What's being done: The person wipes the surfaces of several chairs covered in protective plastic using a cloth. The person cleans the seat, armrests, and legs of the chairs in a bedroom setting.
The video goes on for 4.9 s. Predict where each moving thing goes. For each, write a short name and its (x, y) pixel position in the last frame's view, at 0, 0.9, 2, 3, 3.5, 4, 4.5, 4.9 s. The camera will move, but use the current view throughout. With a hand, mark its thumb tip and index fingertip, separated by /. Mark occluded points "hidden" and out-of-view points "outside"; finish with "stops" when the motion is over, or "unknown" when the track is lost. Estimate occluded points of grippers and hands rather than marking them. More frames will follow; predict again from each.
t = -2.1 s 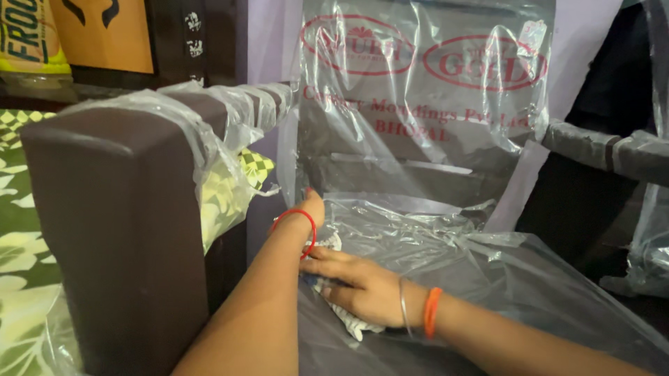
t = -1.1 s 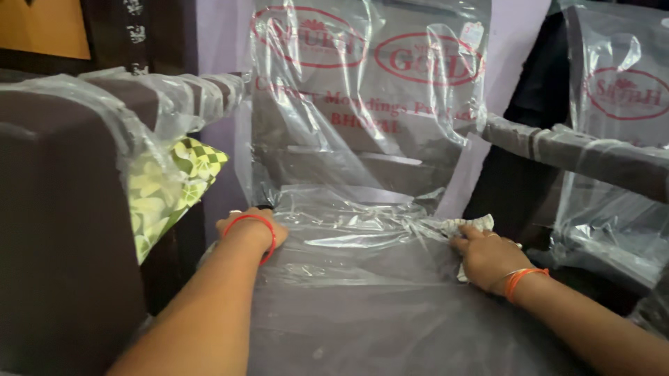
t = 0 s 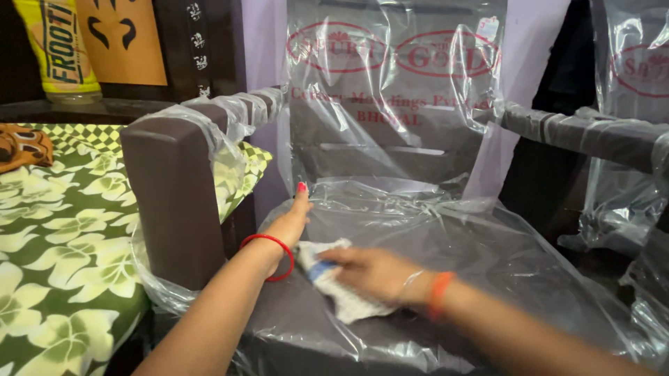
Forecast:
white checked cloth with blue stripe: (340, 282) (417, 307) (507, 283) (655, 320) (510, 285) (382, 252) (500, 268) (457, 300)
left hand: (303, 187)/(311, 205) (331, 240)/(317, 232) (345, 277)/(334, 250) (371, 358)/(345, 252) (316, 263)/(297, 250) (322, 266)/(307, 234) (323, 264)/(314, 233) (322, 267)/(312, 236)
right hand: (345, 268)/(333, 251) (413, 311)/(385, 280) (524, 270)/(522, 260) outside (520, 265)/(510, 246) (331, 245)/(323, 227) (480, 258)/(464, 250) (414, 292)/(404, 268)

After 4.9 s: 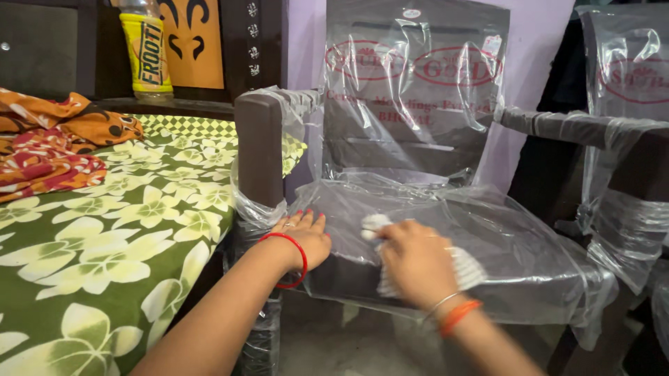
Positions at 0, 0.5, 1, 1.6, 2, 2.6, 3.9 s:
white checked cloth with blue stripe: (418, 259) (373, 250) (400, 268) (368, 290) (463, 309) (490, 309) (538, 283)
left hand: (325, 235)/(319, 215) (324, 241)/(320, 225) (339, 237)/(335, 222) (346, 249)/(349, 230) (347, 253)/(329, 225) (349, 299)/(331, 220) (399, 321)/(382, 231)
right hand: (388, 252)/(383, 236) (337, 285)/(339, 246) (406, 328)/(372, 300) (410, 341)/(383, 316) (503, 342)/(465, 329) (522, 350)/(482, 327) (544, 336)/(532, 280)

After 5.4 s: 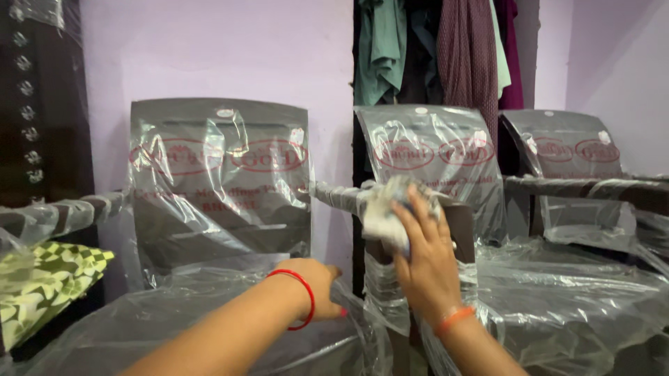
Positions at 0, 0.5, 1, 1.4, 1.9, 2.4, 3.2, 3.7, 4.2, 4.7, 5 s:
white checked cloth with blue stripe: (392, 212) (385, 273) (388, 305) outside outside outside outside outside outside outside outside
left hand: (342, 316)/(334, 276) (345, 365)/(339, 310) (352, 366)/(343, 298) (357, 369)/(345, 302) outside/(385, 364) outside outside outside outside stops
right hand: (395, 256)/(396, 217) (375, 295)/(396, 264) (362, 337)/(397, 303) outside outside outside outside outside outside outside outside

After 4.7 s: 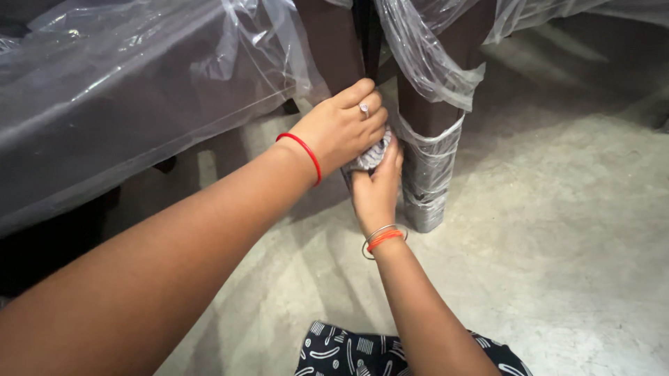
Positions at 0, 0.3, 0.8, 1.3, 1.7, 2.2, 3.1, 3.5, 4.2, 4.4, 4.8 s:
white checked cloth with blue stripe: (372, 154) (376, 172) (370, 158) (341, 97) (328, 124) outside outside outside outside outside outside
left hand: (360, 136)/(368, 124) (359, 135)/(369, 118) (312, 195)/(351, 156) (152, 180)/(194, 113) outside outside outside outside outside outside outside
right hand: (355, 161)/(388, 128) (363, 174)/(387, 145) (346, 176)/(377, 131) (316, 142)/(357, 80) (320, 142)/(342, 80) (61, 96)/outside (82, 94)/outside outside outside outside outside

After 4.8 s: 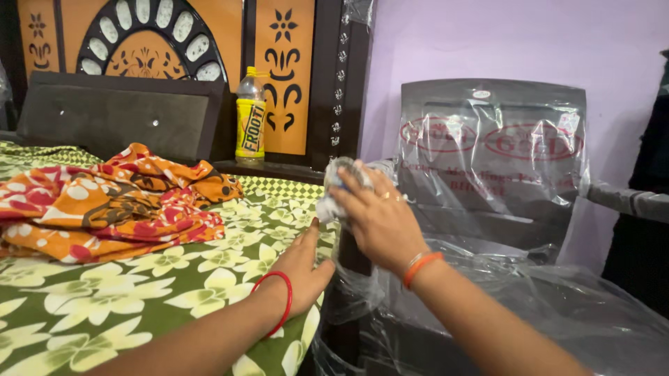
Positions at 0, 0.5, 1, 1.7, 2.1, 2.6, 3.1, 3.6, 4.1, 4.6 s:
white checked cloth with blue stripe: (343, 190) (367, 216) (366, 230) (371, 262) (385, 303) (374, 351) outside outside (342, 372) outside
left hand: (330, 262)/(311, 219) (321, 224)/(308, 212) (310, 220)/(300, 213) (346, 272)/(337, 253) (340, 332)/(339, 274) (314, 361)/(328, 324) outside/(311, 362) (318, 352)/(314, 349) (316, 344)/(316, 332) (311, 332)/(324, 329)
right hand: (351, 218)/(335, 188) (362, 231)/(387, 212) (351, 240)/(387, 214) (370, 296)/(356, 269) (376, 353)/(363, 321) outside/(344, 359) outside outside outside outside

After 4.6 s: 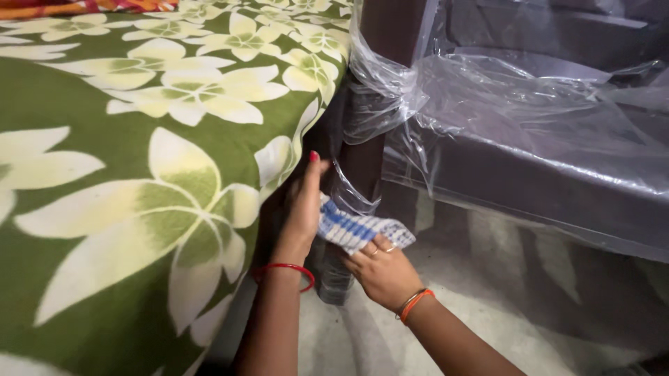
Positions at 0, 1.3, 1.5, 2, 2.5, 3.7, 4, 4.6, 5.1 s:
white checked cloth with blue stripe: (361, 229) (410, 240) (377, 231) (366, 290) (376, 248) (356, 320) (373, 323) (371, 307) (374, 274)
left hand: (313, 159)/(327, 162) (347, 230)/(331, 206) (351, 234)/(335, 214) (355, 239)/(340, 217) (349, 240)/(338, 219) (354, 249)/(335, 227) (355, 248)/(336, 227) (356, 245)/(335, 225) (350, 246)/(328, 223)
right hand: (353, 270)/(345, 254) (410, 272)/(399, 240) (372, 266)/(384, 226) (364, 303)/(369, 281) (366, 292)/(362, 261) (345, 347)/(337, 336) (366, 348)/(359, 331) (374, 332)/(357, 318) (368, 306)/(364, 283)

